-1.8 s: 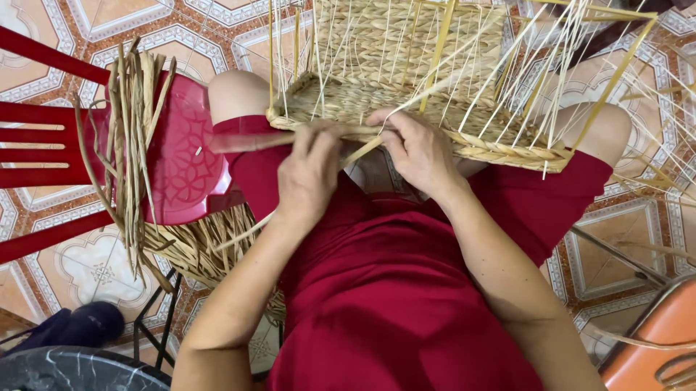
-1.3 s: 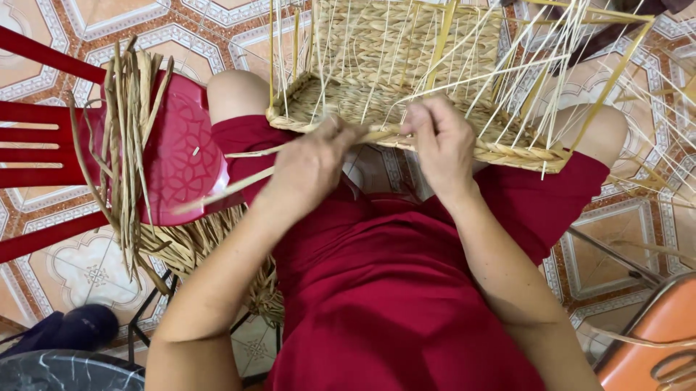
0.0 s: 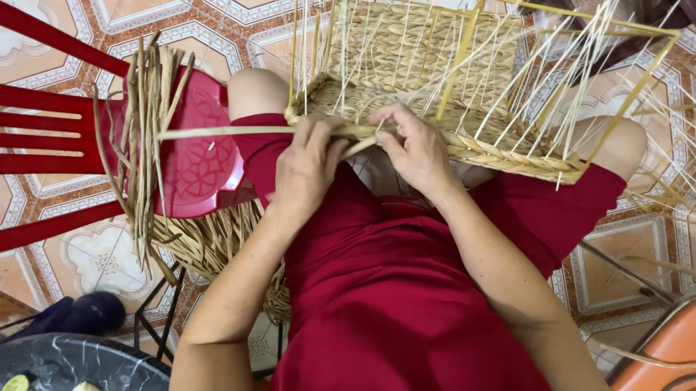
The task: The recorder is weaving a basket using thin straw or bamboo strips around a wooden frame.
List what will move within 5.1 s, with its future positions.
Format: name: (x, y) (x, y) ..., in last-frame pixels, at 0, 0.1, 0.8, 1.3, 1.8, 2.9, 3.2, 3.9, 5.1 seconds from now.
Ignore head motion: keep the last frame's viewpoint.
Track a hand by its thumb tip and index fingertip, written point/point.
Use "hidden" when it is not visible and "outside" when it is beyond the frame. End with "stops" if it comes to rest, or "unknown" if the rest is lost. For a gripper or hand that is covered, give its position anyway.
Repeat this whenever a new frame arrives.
woven straw basket on a yellow frame: (457, 87) (456, 85) (432, 91) (439, 85) (433, 83) (462, 81) stops
long dried straw strand: hidden hidden hidden (147, 65) (15, 58) (260, 139) (242, 131) (245, 123) (248, 163)
left hand: (343, 141)/(337, 119) (331, 140)/(323, 128) (173, 103)/(170, 97) (156, 75)/(155, 78) outside (372, 130)/(373, 116) (378, 132)/(372, 121) (352, 127)/(353, 116) (332, 119)/(337, 102)
right hand: (382, 130)/(377, 119) (383, 126)/(382, 119) (461, 148)/(455, 140) (462, 153)/(456, 146) (460, 152)/(454, 146) (400, 147)/(404, 143) (388, 157)/(394, 152) (419, 101)/(414, 112) (372, 122)/(360, 108)

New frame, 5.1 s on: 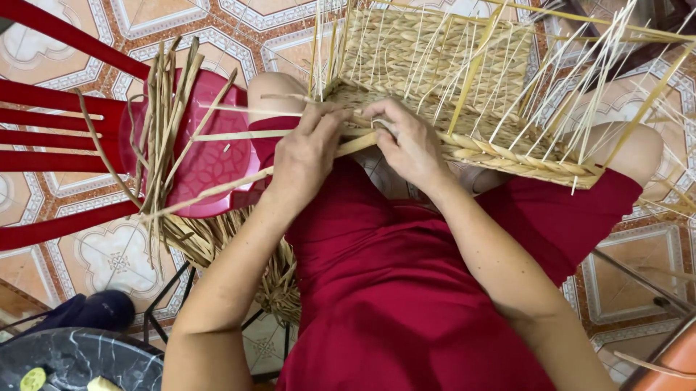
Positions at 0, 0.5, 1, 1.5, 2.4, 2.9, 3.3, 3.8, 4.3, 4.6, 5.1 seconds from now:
long dried straw strand: (261, 175) (263, 179) (262, 171) (312, 177) (312, 177) (285, 199) (259, 188) (313, 103) (369, 68) (377, 73) (250, 168)
left hand: (341, 130)/(346, 113) (365, 134)/(360, 113) (341, 133)/(343, 124) (305, 123)/(299, 121) (300, 143)/(282, 119) (375, 177)/(369, 151) (352, 159)/(362, 145) (363, 141)/(350, 131) (367, 129)/(366, 127) (376, 125)/(372, 133) (328, 155)/(315, 141)
right hand: (380, 132)/(368, 118) (380, 129)/(377, 120) (377, 124)/(381, 120) (460, 112)/(462, 96) (626, 142)/(632, 123) (393, 154)/(394, 129) (390, 130)/(390, 126) (374, 137)/(377, 130) (390, 132)/(391, 121) (394, 128)/(391, 121) (379, 125)/(378, 122)

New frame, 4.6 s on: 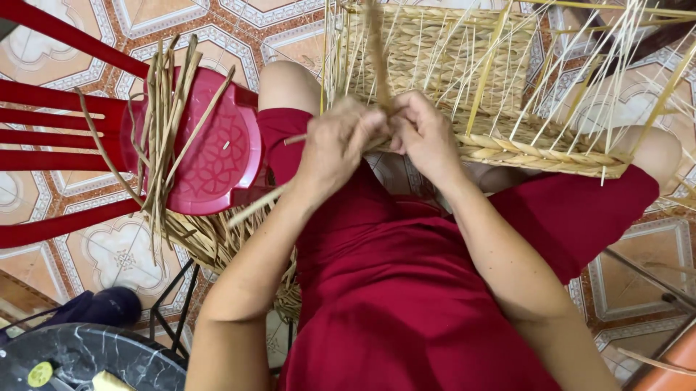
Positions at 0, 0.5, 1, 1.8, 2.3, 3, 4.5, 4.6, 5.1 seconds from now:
long dried straw strand: (377, 60) (249, 159) (249, 155) (246, 214) (315, 168) (297, 120) (228, 175) (209, 183) (284, 158)
left hand: (377, 114)/(373, 123) (328, 146)/(315, 132) (343, 133)/(339, 125) (359, 129)/(358, 130) (320, 147)/(321, 130) (325, 117)/(305, 102) (321, 134)/(316, 119) (316, 132)/(310, 119) (308, 104)/(312, 92)
right hand: (395, 119)/(392, 111) (380, 116)/(379, 113) (359, 146)/(359, 115) (374, 116)/(372, 112) (362, 116)/(362, 111) (342, 123)/(347, 118) (338, 114)/(334, 113) (318, 137)/(315, 111) (333, 107)/(343, 95)

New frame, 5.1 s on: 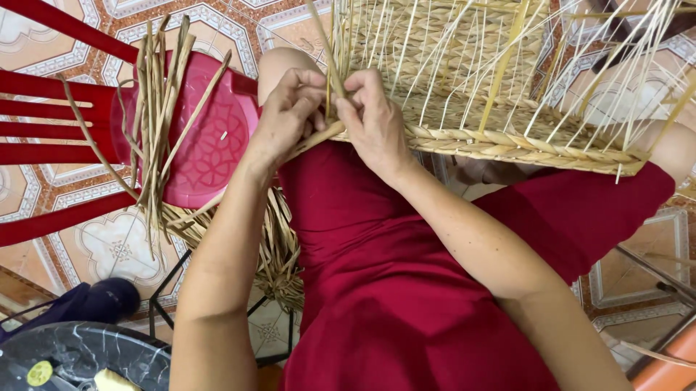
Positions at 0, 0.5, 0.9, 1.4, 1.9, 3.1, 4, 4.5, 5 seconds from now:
long dried straw strand: (291, 153) (299, 154) (288, 169) (252, 159) (214, 107) (339, 63) (383, 195) (357, 185) (359, 183)
left hand: (316, 96)/(321, 83) (330, 84)/(342, 89) (277, 116)/(281, 105) (321, 154)/(310, 140) (316, 113)/(300, 116) (320, 112)/(339, 107) (339, 119)/(343, 104) (340, 106)/(341, 104) (345, 111)/(359, 104)
right hand: (343, 100)/(353, 87) (346, 108)/(346, 114) (350, 78)/(346, 68) (315, 118)/(336, 112) (316, 89)/(321, 103) (342, 91)/(347, 80) (362, 175)/(355, 168) (361, 100)/(361, 87) (388, 116)/(397, 100)

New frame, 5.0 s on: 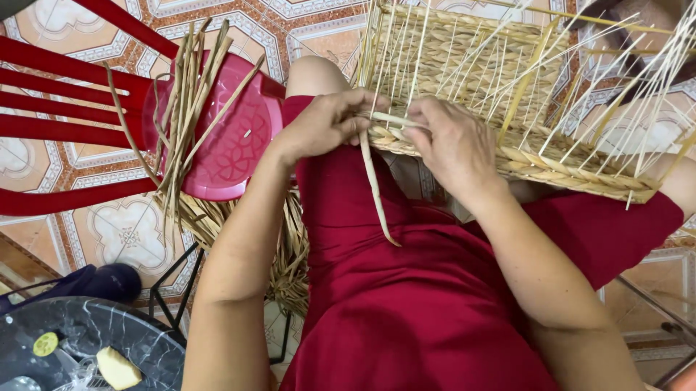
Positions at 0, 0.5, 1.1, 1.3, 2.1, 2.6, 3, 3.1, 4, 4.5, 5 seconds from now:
woven straw basket on a yellow frame: (509, 100) (494, 101) (485, 99) (490, 99) (514, 102) stops
pair of dried straw strands: hidden hidden (199, 104) (186, 109) (253, 147) (352, 157) (399, 162) (408, 161) (461, 165) (473, 183) (486, 199)
left hand: (365, 120)/(379, 114) (240, 83)/(241, 72) (209, 112)/(212, 111) (188, 115)/(177, 116) (255, 156)/(259, 152) (337, 163)/(350, 158) (401, 178)/(402, 172) (410, 177)/(408, 170) (457, 180)/(448, 173) (473, 197)/(462, 189) (482, 222)/(476, 220)
right hand: (406, 127)/(416, 113) (422, 143)/(425, 139) (428, 143)/(425, 133) (429, 144)/(425, 134) (408, 106)/(408, 64) (455, 98)/(447, 98) (548, 104)/(537, 96) (548, 119)/(540, 109) (496, 168)/(509, 150) (554, 147)/(550, 139) (624, 143)/(622, 142)

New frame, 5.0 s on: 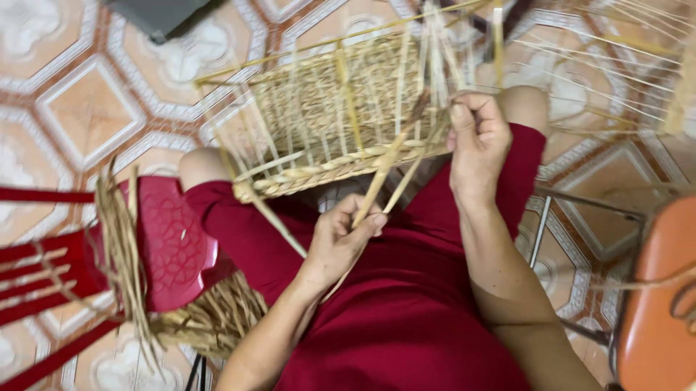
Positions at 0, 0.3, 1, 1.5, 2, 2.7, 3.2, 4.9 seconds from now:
pair of dried straw strands: (378, 199) (387, 198) (351, 183) (373, 173) (450, 207) (461, 217) (436, 198) (453, 218)
dark metal scissors: hidden outside outside outside (559, 250) (600, 254) outside (678, 322)
left hand: (384, 220)/(381, 219) (389, 223)/(391, 211) (352, 194)/(361, 189) (378, 183)/(385, 177) (452, 219)/(460, 215) (462, 227)/(464, 218) (439, 206)/(447, 200) (415, 225)/(418, 198)
right hand: (456, 106)/(455, 106) (493, 112)/(489, 103) (675, 299)/outside outside (524, 277)/(527, 227) (542, 278)/(566, 219) (695, 299)/outside (555, 118)/(533, 123)

